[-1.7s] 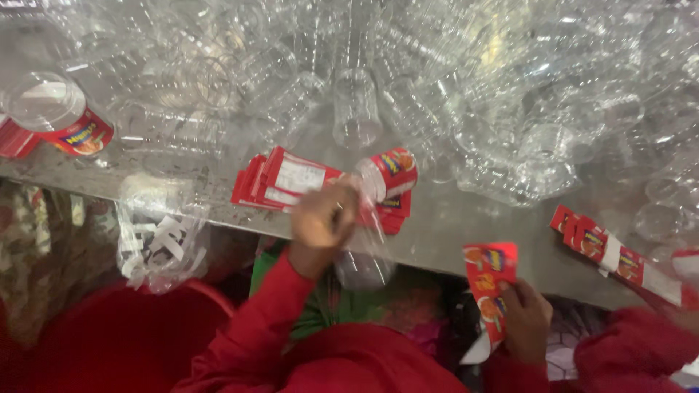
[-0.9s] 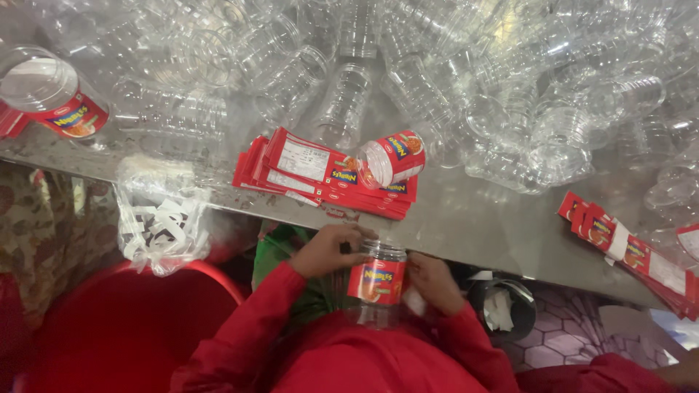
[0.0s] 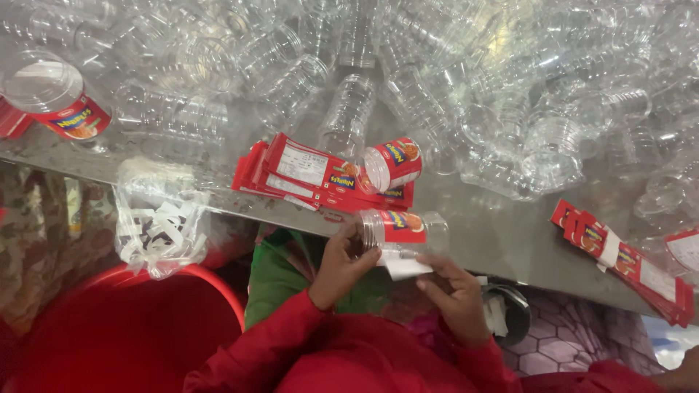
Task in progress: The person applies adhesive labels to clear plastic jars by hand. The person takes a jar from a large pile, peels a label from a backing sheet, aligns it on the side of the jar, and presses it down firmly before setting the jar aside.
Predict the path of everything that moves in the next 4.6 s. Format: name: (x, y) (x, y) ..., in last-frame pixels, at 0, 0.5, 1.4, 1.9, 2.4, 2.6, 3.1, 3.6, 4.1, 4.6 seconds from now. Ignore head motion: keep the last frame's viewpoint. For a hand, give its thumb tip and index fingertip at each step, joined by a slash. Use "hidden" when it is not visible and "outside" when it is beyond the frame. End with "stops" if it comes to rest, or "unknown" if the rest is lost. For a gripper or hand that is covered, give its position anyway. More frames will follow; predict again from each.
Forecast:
clear plastic jar: (402, 230) (393, 275) (186, 309) hidden hidden hidden hidden hidden hidden hidden
red noodles label: (401, 231) (389, 270) hidden hidden hidden hidden hidden hidden hidden hidden
red noodles label: (336, 175) (336, 175) (336, 175) (336, 175) (346, 181) (361, 182) (384, 287) (379, 283) (400, 248) (390, 292)
left hand: (377, 253)/(377, 227) (380, 243)/(372, 241) (196, 320)/(188, 302) (371, 212)/(374, 187) (377, 202)/(370, 201) (371, 185)/(370, 197) (390, 270)/(392, 261) (386, 264)/(395, 253) (387, 247)/(387, 243) (396, 282)/(399, 275)
right hand: (422, 285)/(421, 260) (433, 265)/(448, 246) (444, 273)/(445, 257) (439, 277)/(438, 263) (431, 272)/(432, 262) (421, 260)/(426, 240) (403, 266)/(405, 253) (401, 263)/(402, 253) (393, 279)/(392, 265) (415, 267)/(411, 274)

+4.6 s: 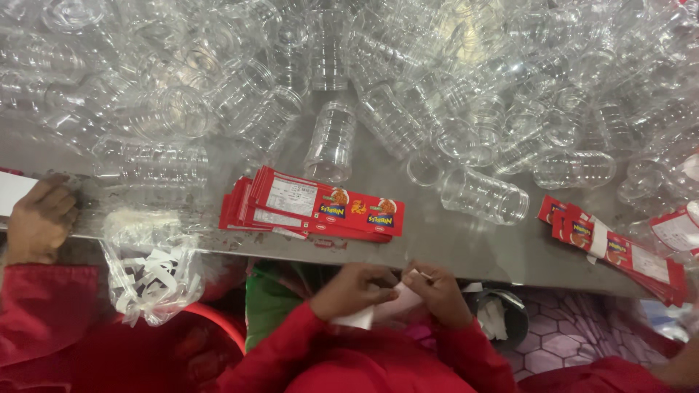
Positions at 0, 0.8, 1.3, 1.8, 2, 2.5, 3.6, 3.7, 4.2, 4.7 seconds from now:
red noodles label: (384, 306) (389, 305) (383, 285) (499, 355) (553, 336) (536, 309) (375, 300) (373, 300) (378, 262) (372, 236)
clear plastic jar: (484, 195) (484, 195) (484, 195) (484, 195) (491, 266) (412, 297) (365, 299) (365, 297) (380, 284) (372, 229)
left hand: (392, 292)/(394, 285) (397, 284)/(403, 270) (383, 274)/(389, 259) (517, 337)/(553, 348) (519, 274)/(547, 267) (427, 255)/(418, 249) (349, 287)/(339, 287) (347, 286)/(338, 284) (355, 247)/(357, 248) (358, 253)/(349, 237)
right hand: (409, 274)/(406, 281) (410, 280)/(414, 269) (492, 291)/(491, 289) (504, 321)/(500, 313) (548, 332)/(543, 324) (544, 312)/(540, 309) (400, 285)/(404, 283) (398, 281)/(399, 277) (396, 279)/(397, 268) (411, 284)/(403, 274)

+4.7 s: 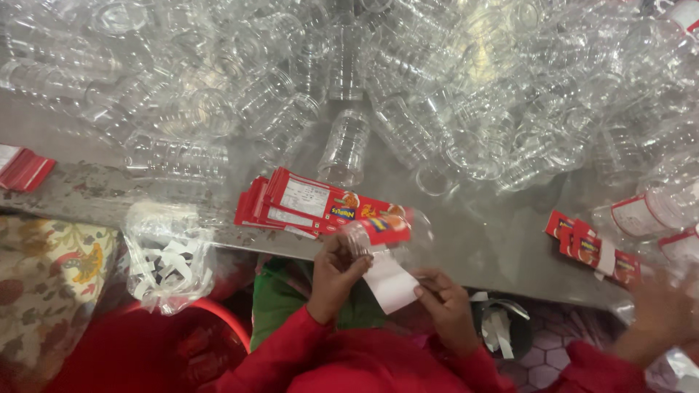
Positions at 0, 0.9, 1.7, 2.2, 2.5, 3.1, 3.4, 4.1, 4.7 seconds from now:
red noodles label: (382, 242) (260, 344) hidden hidden hidden hidden hidden hidden hidden
clear plastic jar: (384, 235) (260, 338) hidden hidden hidden hidden hidden hidden hidden
red noodles label: (336, 203) (336, 203) (342, 205) (412, 311) (391, 311) (386, 254) (411, 277) (401, 289) (408, 309)
white backing strip: hidden hidden hidden hidden hidden (455, 271) (474, 267) hidden hidden
left hand: (368, 258)/(360, 242) (289, 300)/(276, 294) (382, 232)/(374, 229) (413, 300)/(406, 298) (407, 290)/(414, 278) (419, 301)/(407, 238) (406, 275)/(400, 267) (337, 230)/(364, 221) (414, 291)/(426, 280)
right hand: (420, 292)/(412, 282) (430, 281)/(435, 263) (416, 299)/(415, 274) (432, 283)/(426, 271) (420, 287)/(420, 276) (468, 268)/(460, 268) (497, 261)/(491, 261) (466, 277)/(457, 284) (434, 289)/(435, 280)

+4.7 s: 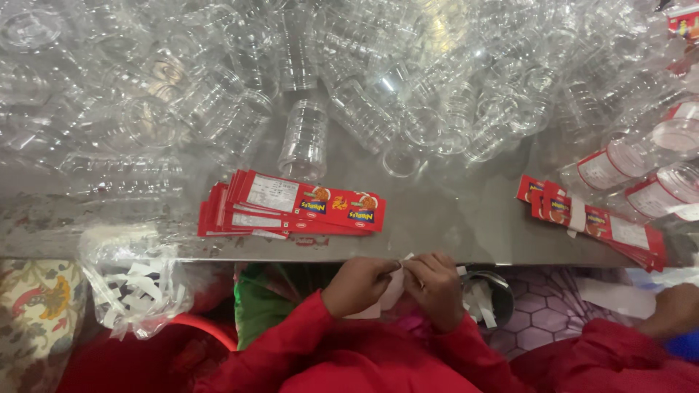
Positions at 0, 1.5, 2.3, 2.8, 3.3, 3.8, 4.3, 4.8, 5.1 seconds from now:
red noodles label: (384, 295) (519, 304) (384, 313) (376, 281) (386, 248) (383, 259) (300, 294) hidden hidden
clear plastic jar: (403, 158) (417, 206) (365, 287) (376, 287) (386, 235) (388, 260) (287, 286) hidden hidden
left hand: (388, 276)/(400, 264) (438, 187)/(433, 159) (365, 298)/(361, 287) (355, 265)/(349, 248) (341, 239)/(344, 232) (362, 271)/(365, 241) (296, 273)/(287, 269) (344, 235)/(339, 210) (352, 220)/(350, 215)
right hand: (408, 271)/(407, 262) (541, 277)/(541, 267) (405, 301)/(415, 297) (395, 262)/(397, 258) (397, 274)/(390, 259) (406, 264)/(407, 254) (407, 267)/(412, 244) (396, 278)/(396, 255) (403, 283)/(403, 263)

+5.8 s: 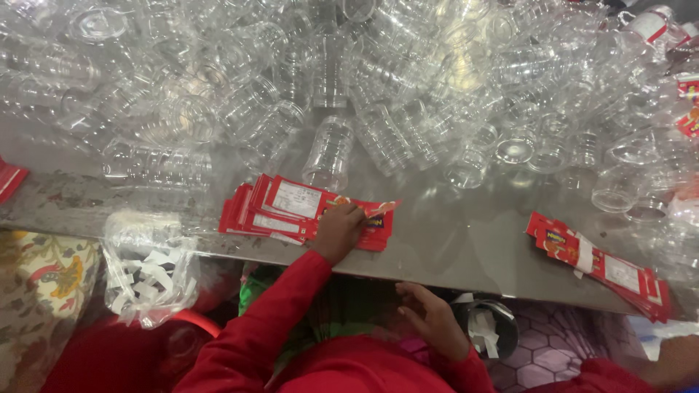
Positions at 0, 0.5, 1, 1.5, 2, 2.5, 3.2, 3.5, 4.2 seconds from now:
red noodles label: (331, 207) (355, 204) (393, 305) (383, 312) (386, 292) (350, 269) (373, 309) (389, 303) (381, 313)
left hand: (368, 220)/(362, 218) (365, 214)/(360, 221) (395, 301)/(395, 285) (392, 290)/(395, 279) (376, 284)/(376, 275) (314, 238)/(315, 224) (312, 247)/(311, 280) (392, 305)/(389, 293) (383, 298)/(392, 286)
right hand: (402, 310)/(401, 286) (417, 298)/(419, 274) (420, 289)/(422, 275) (410, 295)/(412, 282) (457, 272)/(450, 273) (418, 297)/(415, 301) (431, 292)/(419, 289) (414, 288)/(414, 283) (398, 290)/(396, 281)

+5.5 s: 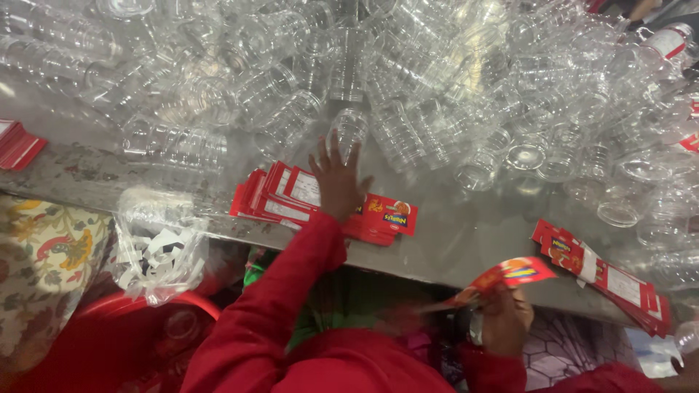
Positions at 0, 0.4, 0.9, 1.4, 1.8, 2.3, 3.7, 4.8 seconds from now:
red noodles label: (494, 283) (515, 279) (445, 304) (380, 304) (380, 274) (382, 244) hidden hidden
clear plastic jar: (345, 142) (350, 195) (363, 298) (370, 300) (380, 287) (382, 230) hidden hidden
red noodles label: (360, 205) (360, 205) (360, 205) (360, 205) (360, 205) (360, 205) (352, 209) (406, 292)
left hand: (368, 178)/(356, 145) (380, 215)/(360, 189) (371, 264)/(366, 256) (356, 284)/(353, 283) (363, 255)/(356, 254) (363, 252)/(358, 238) (375, 240)/(376, 214) (401, 305)/(397, 302)
right hand: (502, 283)/(502, 274) (524, 284)/(522, 278) (455, 293)/(449, 293) (406, 287)/(414, 288) (391, 302)/(392, 261) (410, 297)/(406, 280) (415, 287)/(423, 264) (421, 291)/(414, 283)

